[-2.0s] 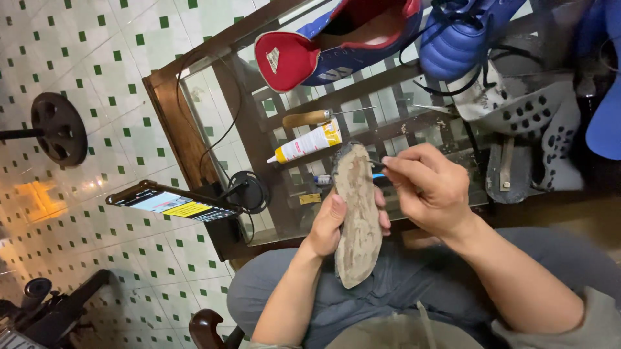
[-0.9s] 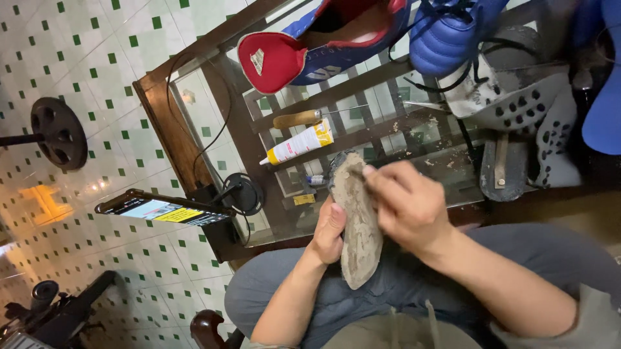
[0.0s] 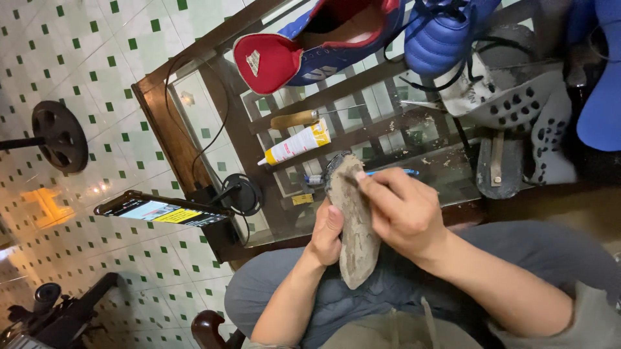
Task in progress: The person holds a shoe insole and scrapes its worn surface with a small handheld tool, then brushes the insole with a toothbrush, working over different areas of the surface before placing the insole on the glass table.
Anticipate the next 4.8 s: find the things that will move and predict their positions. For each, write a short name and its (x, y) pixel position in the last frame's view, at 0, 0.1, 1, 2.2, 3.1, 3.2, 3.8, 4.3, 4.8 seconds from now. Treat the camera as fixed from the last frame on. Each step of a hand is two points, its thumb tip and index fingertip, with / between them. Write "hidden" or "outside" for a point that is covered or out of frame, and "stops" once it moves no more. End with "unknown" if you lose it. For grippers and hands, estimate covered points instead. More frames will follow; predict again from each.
scraping tool with pale wooden handle: (355, 177) (359, 169) (357, 168) (357, 167) (354, 172) (354, 173) (397, 182) stops
left hand: (331, 209)/(359, 183) (331, 210)/(363, 190) (334, 202)/(362, 185) (333, 202)/(363, 194) stops
right hand: (373, 187)/(364, 171) (375, 185)/(365, 169) (373, 182)/(364, 163) (374, 185)/(362, 165) (374, 191)/(362, 167) (374, 192)/(363, 168) (389, 196)/(369, 169) (388, 191)/(368, 167) (390, 190)/(369, 166)

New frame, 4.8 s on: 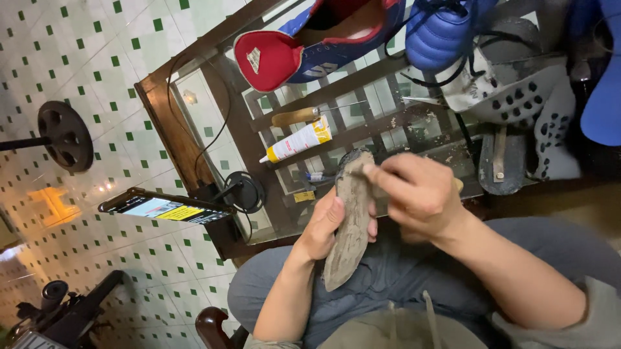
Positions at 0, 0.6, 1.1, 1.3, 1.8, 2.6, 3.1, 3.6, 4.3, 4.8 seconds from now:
worn beige shoe insole: (351, 221) (351, 220) (350, 220) (349, 220) (347, 220) (391, 218) (371, 182) (380, 178) (386, 178) (386, 176)
scraping tool with pale wooden handle: (398, 176) (395, 179) (361, 172) (357, 173) (365, 167) (385, 173) (350, 185) stops
left hand: (334, 202)/(366, 193) (334, 201)/(367, 192) (331, 201)/(364, 189) (331, 201)/(363, 190) (328, 199)/(360, 190) (361, 204)/(359, 193) (344, 193)/(335, 175) stops
right hand: (390, 188)/(368, 164) (385, 193)/(364, 168) (383, 189)/(367, 166) (386, 183)/(371, 162) (382, 180)/(368, 162) (374, 188)/(372, 178) (368, 192)/(362, 183) (366, 195)/(358, 184) (368, 199)/(356, 181) (367, 201)/(352, 184)

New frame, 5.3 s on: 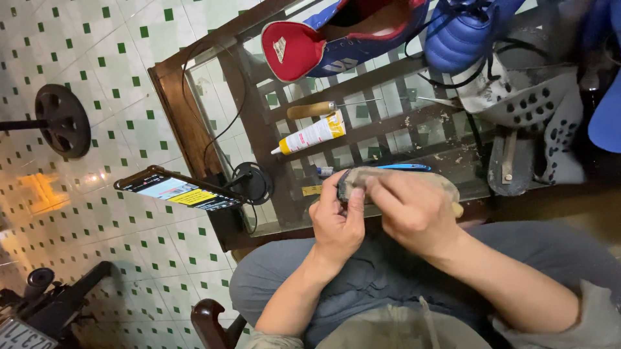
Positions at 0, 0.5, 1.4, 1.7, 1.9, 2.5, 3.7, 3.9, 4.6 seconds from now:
worn beige shoe insole: (393, 176) (365, 181) (363, 181) (363, 179) (366, 183) (364, 180) (363, 181) (394, 209) (405, 232)
scraping tool with pale wooden handle: (404, 194) (407, 192) (406, 193) (407, 193) (407, 190) (408, 192) (406, 192) (398, 172) (391, 168)
left hand: (359, 189)/(351, 172) (362, 189)/(354, 172) (363, 188)/(356, 170) (361, 188)/(355, 170) (362, 187)/(356, 170) (363, 187)/(356, 169) (363, 186)/(358, 168) (364, 186)/(360, 165) (372, 196)/(371, 174)
right hand: (386, 197)/(372, 178) (389, 194)/(374, 176) (386, 192)/(375, 176) (385, 192)/(373, 176) (385, 189)/(373, 177) (386, 191)/(374, 175) (391, 191)/(377, 175) (397, 174)/(392, 167) (373, 175)/(376, 164)

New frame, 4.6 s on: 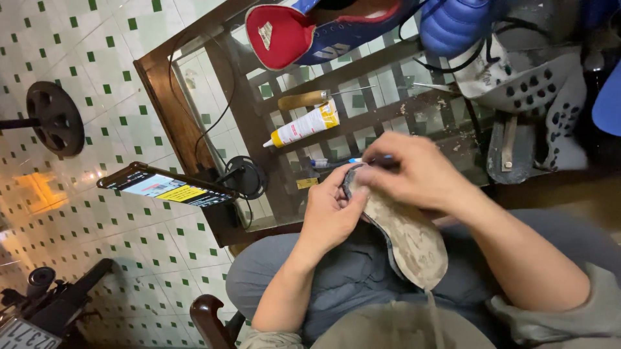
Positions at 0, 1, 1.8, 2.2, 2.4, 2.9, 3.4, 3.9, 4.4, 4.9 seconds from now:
worn beige shoe insole: (400, 225) (392, 222) (363, 197) (359, 194) (358, 196) (353, 196) (360, 202) (344, 237) stops
scraping tool with pale wooden handle: (384, 161) hidden (427, 191) (433, 189) (424, 198) (448, 175) (449, 166) (429, 171) (443, 157) (445, 159)
blue and white toothbrush: (358, 160) (358, 160) (348, 178) (359, 167) (353, 184) (378, 142) (383, 132) stops
left hand: (366, 190)/(365, 166) (364, 195)/(362, 172) (325, 167)/(323, 150) (321, 169)/(317, 148) (320, 170)/(316, 148) (313, 174)/(308, 152) (328, 177)/(323, 155) (349, 196)/(357, 189) (354, 191)/(361, 181) (358, 193)/(362, 182)
right hand: (367, 169)/(369, 157) (389, 148)/(392, 127) (385, 197)/(377, 179) (395, 192)/(378, 167) (390, 195)/(373, 175) (404, 170)/(393, 148) (399, 152)/(399, 134) (393, 176)/(395, 153) (414, 182)/(396, 169) (410, 184)/(395, 171)

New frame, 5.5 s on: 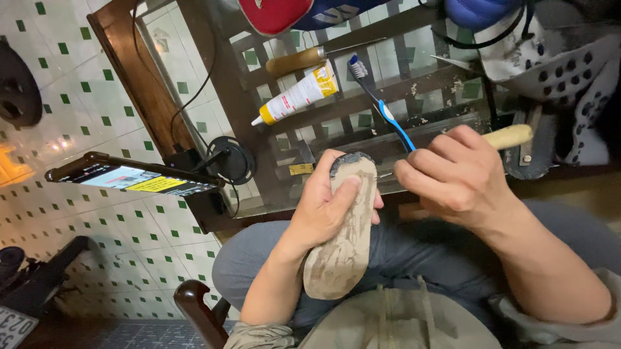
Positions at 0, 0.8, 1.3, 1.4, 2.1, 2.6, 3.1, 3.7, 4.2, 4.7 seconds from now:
worn beige shoe insole: (346, 228) (348, 229) (346, 230) (345, 230) (345, 229) (343, 230) (343, 232) (356, 224) (353, 226) (348, 145)
scraping tool with pale wooden handle: (458, 153) (456, 150) (456, 150) (455, 155) (450, 148) (449, 150) (447, 154) (417, 171) (413, 172) (439, 99)
left hand: (357, 179)/(360, 165) (357, 179)/(359, 163) (356, 179)/(359, 166) (356, 178)/(359, 165) (352, 174)/(355, 163) (354, 175)/(357, 162) (352, 176)/(355, 162) (350, 169)/(348, 155) (348, 170)/(346, 157) (335, 97)/(312, 80)
right hand: (413, 181)/(402, 166) (416, 167)/(403, 156) (413, 177)/(403, 157) (414, 183)/(403, 162) (408, 178)/(396, 159) (409, 177)/(396, 162) (410, 173)/(396, 160) (390, 166)/(385, 151) (391, 161)/(381, 152) (415, 81)/(414, 74)

